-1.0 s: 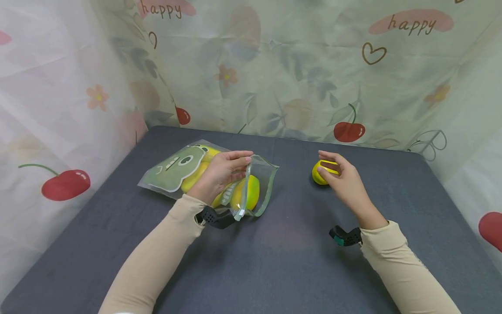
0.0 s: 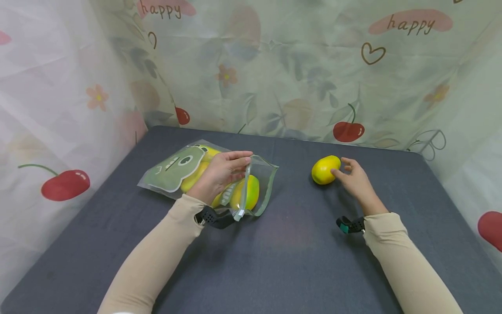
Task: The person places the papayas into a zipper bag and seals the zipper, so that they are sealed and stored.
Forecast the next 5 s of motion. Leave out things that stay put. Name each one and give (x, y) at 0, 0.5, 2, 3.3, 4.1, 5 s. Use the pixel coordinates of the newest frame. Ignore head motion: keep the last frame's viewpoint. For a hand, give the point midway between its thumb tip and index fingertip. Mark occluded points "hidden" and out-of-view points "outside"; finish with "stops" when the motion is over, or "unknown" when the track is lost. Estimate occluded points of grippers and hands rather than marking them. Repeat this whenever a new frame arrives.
yellow papaya: (325, 170) (324, 169) (330, 163) (303, 175) (285, 205) (273, 206)
right hand: (334, 162) (325, 161) (330, 156) (303, 171) (283, 200) (274, 202)

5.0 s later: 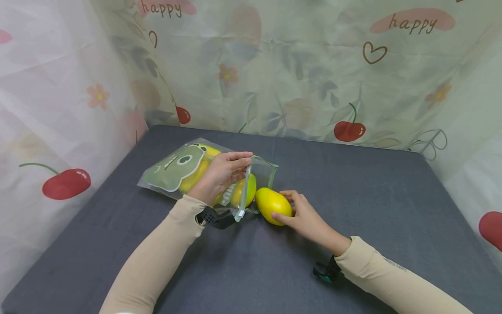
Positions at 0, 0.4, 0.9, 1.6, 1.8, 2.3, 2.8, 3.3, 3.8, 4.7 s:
yellow papaya: (273, 206) (270, 203) (263, 193) (254, 188) (253, 189) (251, 192) (246, 196) stops
right hand: (274, 202) (272, 199) (267, 194) (255, 196) (253, 197) (253, 197) (256, 199) (256, 205) (247, 218) (240, 214)

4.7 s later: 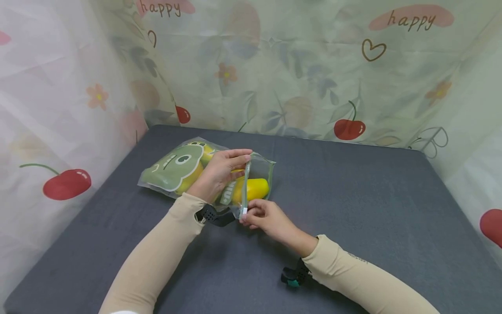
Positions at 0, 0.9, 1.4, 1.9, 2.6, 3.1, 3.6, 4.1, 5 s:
clear zipper bag with green cartoon print: (209, 174) (212, 174) (212, 175) (212, 175) (212, 175) (212, 174) (213, 174) (215, 175) (234, 178)
left hand: (252, 154) (241, 198) (245, 224) (249, 211) (250, 209) (250, 208) (251, 208) (253, 211) (259, 222)
right hand: (242, 213) (252, 210) (256, 209) (255, 210) (255, 209) (255, 203) (256, 194) (265, 184) (296, 160)

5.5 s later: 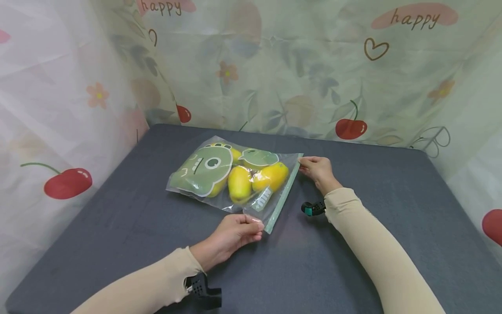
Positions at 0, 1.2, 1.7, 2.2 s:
clear zipper bag with green cartoon print: (236, 177) (243, 182) (265, 187) (280, 189)
left hand: (263, 225) (211, 162) stops
right hand: (297, 160) (299, 176) (320, 177) (333, 180)

